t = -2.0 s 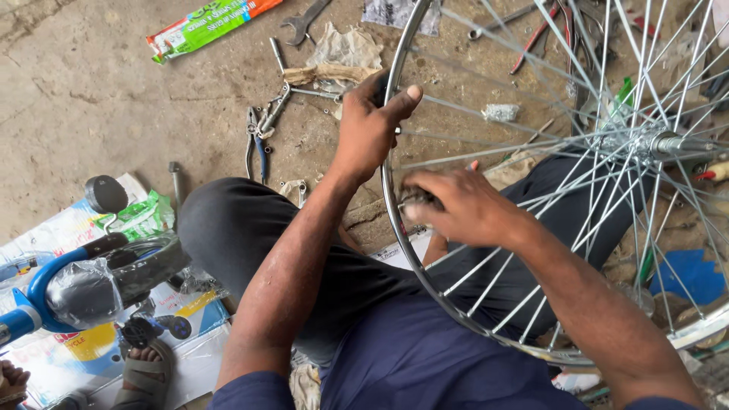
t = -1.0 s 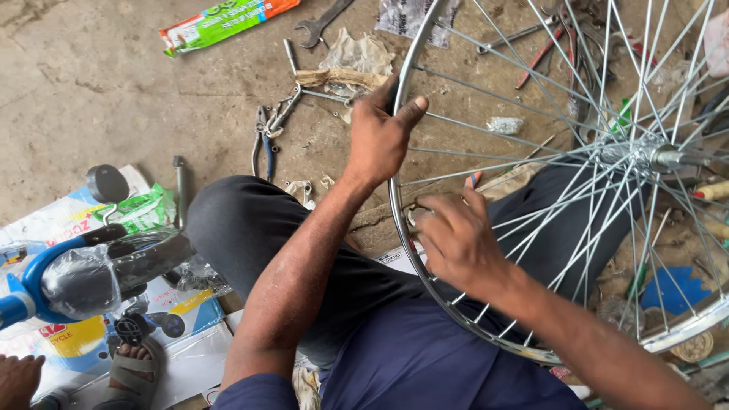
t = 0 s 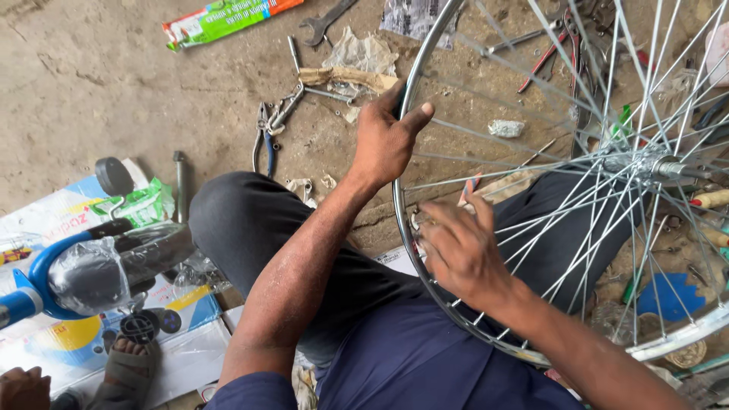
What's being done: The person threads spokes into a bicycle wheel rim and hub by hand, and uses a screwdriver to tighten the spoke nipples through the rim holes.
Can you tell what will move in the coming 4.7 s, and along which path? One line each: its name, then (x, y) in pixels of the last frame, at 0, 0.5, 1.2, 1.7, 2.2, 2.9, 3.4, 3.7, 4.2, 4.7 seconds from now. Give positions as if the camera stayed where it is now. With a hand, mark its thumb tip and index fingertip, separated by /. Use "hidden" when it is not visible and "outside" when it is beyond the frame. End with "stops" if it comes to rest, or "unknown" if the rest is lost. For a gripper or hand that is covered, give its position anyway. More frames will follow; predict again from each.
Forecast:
small metal spoke key: (416, 224) (415, 222) (423, 218) (428, 215) (425, 220) (420, 226) (425, 227) (420, 224) (431, 225) (427, 225)
left hand: (429, 109)/(416, 82) (429, 104)/(410, 71) (436, 103)/(408, 69) (434, 109)/(415, 77) (431, 113)/(415, 83) (443, 106)/(419, 69) (432, 116)/(415, 82) (430, 115)/(411, 81) (432, 123)/(414, 89) (430, 117)/(418, 91)
right hand: (428, 244)/(427, 232) (433, 223)/(423, 202) (418, 221)/(432, 225) (437, 218)/(431, 206) (409, 222)/(426, 228) (429, 237)/(434, 214) (441, 236)/(439, 214) (439, 249)/(440, 225) (430, 254)/(425, 208) (433, 243)/(420, 206)

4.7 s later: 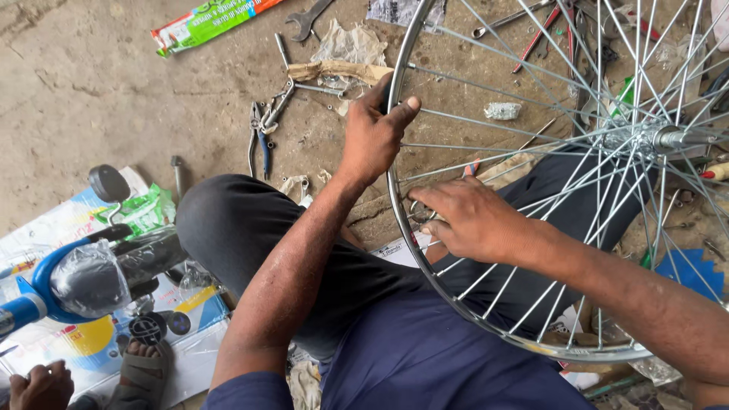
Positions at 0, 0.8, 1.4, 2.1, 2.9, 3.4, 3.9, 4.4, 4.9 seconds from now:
spoked bicycle wheel with blue rim: (632, 139) (628, 138) (670, 122) (489, 109) (452, 76) (457, 67) (453, 70) (456, 64) (447, 75)
small metal spoke key: (421, 212) (446, 203) (423, 256) (438, 153) (328, 145) (310, 170) (321, 152) (313, 168) (316, 155)
left hand: (417, 100)/(404, 74) (415, 95)/(404, 74) (441, 117)/(377, 35) outside (241, 191)/(238, 152) (257, 185)/(250, 153) (258, 184)/(245, 154) (255, 184)/(261, 154) (260, 184)/(259, 162)
right hand: (428, 229)/(413, 193) (452, 205)/(457, 198) (440, 279)/(419, 250) (386, 180)/(390, 157) (330, 152)/(309, 136) (317, 186)/(300, 142) (316, 157)/(311, 143) (318, 181)/(292, 139) (306, 166)/(317, 142)

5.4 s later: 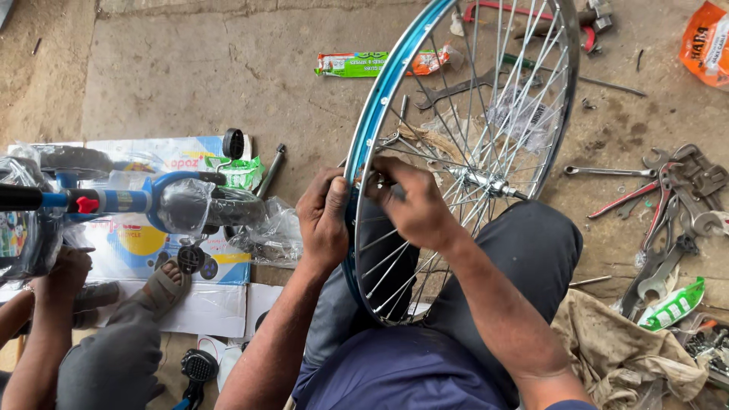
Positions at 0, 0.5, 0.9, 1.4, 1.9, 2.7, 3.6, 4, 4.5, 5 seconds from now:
spoked bicycle wheel with blue rim: (473, 178) (479, 176) (473, 178) (478, 179) (474, 178) (474, 182) (455, 158) (464, 166) (468, 177) (474, 206)
small metal spoke key: (382, 182) (386, 181) (389, 179) (375, 186) (374, 185) (373, 182) (420, 182) (439, 182) (442, 181) (396, 228)
left hand: (343, 179)/(356, 173) (344, 178)/(349, 169) (344, 178)/(352, 170) (347, 183)/(359, 191) (350, 182)/(349, 174) (331, 181)/(346, 181) (405, 219)/(399, 205) (390, 235)/(392, 222) (388, 262)/(392, 248) (367, 215)/(378, 213)
right hand: (368, 189)/(362, 161) (345, 176)/(379, 182) (386, 187)/(384, 172) (369, 202)/(364, 174) (356, 179)/(375, 181) (370, 195)/(368, 162) (463, 195)/(463, 176) (437, 191)/(437, 173) (440, 190)/(446, 175) (399, 226)/(403, 214)

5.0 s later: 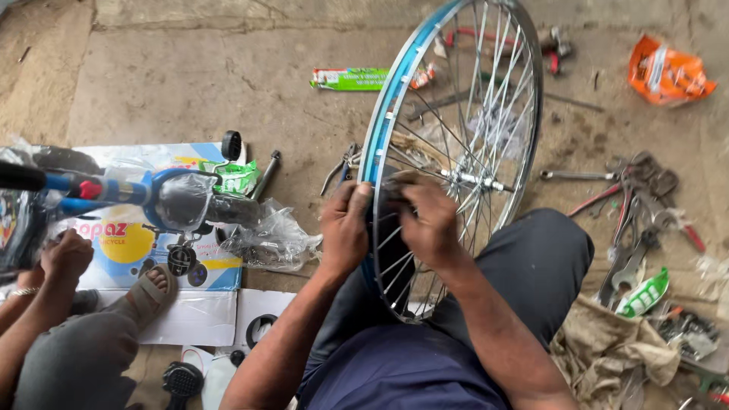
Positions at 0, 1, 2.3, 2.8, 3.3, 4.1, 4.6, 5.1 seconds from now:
spoked bicycle wheel with blue rim: (465, 178) (481, 171) (481, 164) (484, 161) (480, 165) (483, 164) (486, 156) (502, 160)
small metal spoke key: (393, 199) (383, 198) (387, 178) (387, 181) (383, 188) (389, 177) (389, 181) (382, 184)
left hand: (365, 189)/(375, 189) (361, 195)/(363, 174) (360, 180)/(367, 175) (364, 177)/(371, 179) (363, 179)/(366, 170) (361, 174)/(368, 177) (356, 177)/(365, 173) (367, 169)/(373, 161)
right hand: (395, 198)/(400, 185) (377, 195)/(384, 175) (396, 195)/(393, 180) (386, 189)/(379, 156) (379, 179)/(392, 182) (386, 177)/(377, 162) (393, 190)/(388, 160) (394, 170)/(391, 167)

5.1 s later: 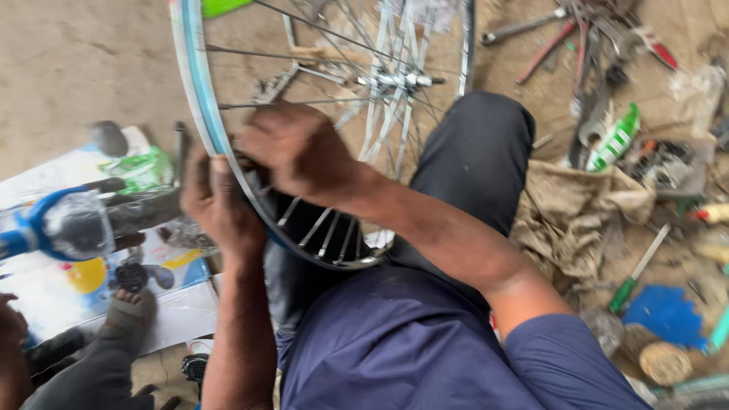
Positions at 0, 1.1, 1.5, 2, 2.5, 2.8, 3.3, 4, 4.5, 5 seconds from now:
spoked bicycle wheel with blue rim: (382, 82) (384, 74) (381, 82) (365, 82) (370, 76) (369, 81) stops
small metal spoke key: (251, 163) (236, 150) (247, 144) (259, 136) (246, 137) (248, 144) (252, 142) (245, 139) (245, 146) (251, 148)
left hand: (220, 154)/(230, 139) (203, 164)/(226, 152) (218, 149)/(231, 143) (217, 150)/(227, 136) (212, 153)/(231, 142) (217, 150)/(230, 146) (225, 149)/(232, 133) (218, 153)/(229, 136) (217, 152)/(226, 144) (224, 159)/(233, 150)
right hand: (258, 141)/(252, 139) (231, 158)/(221, 138) (236, 145)/(258, 138) (257, 142)/(263, 131) (240, 142)/(225, 121) (247, 152)/(239, 123) (251, 150)/(254, 136) (257, 143)/(243, 135) (247, 155)/(229, 123) (258, 150)/(256, 140)

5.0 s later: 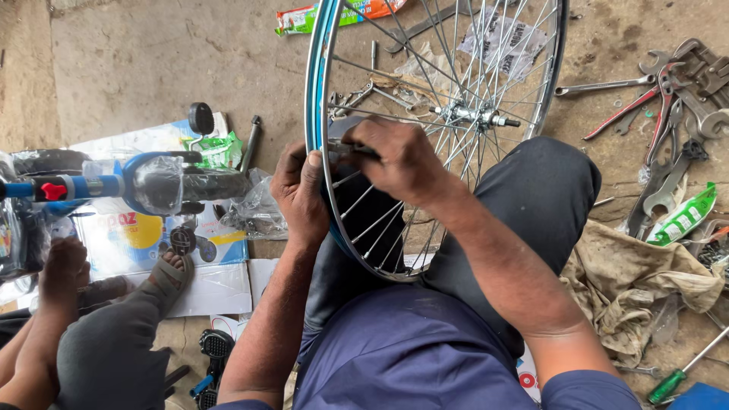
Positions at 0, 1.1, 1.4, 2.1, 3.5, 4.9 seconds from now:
spoked bicycle wheel with blue rim: (461, 115) (452, 114) (450, 115) (439, 124) (434, 121) (442, 126)
small metal spoke key: (342, 149) (344, 181) (351, 183) (363, 187) (342, 190) (339, 182)
left hand: (315, 154)/(322, 148) (319, 186)/(325, 173) (318, 186)/(321, 170) (317, 189)/(328, 177) (320, 190)/(325, 185) (319, 190)/(330, 183)
right hand: (347, 152)/(349, 144) (342, 197)/(335, 167) (325, 185)/(344, 189) (355, 191)/(372, 180) (355, 186)/(357, 181) (335, 184)/(321, 174)

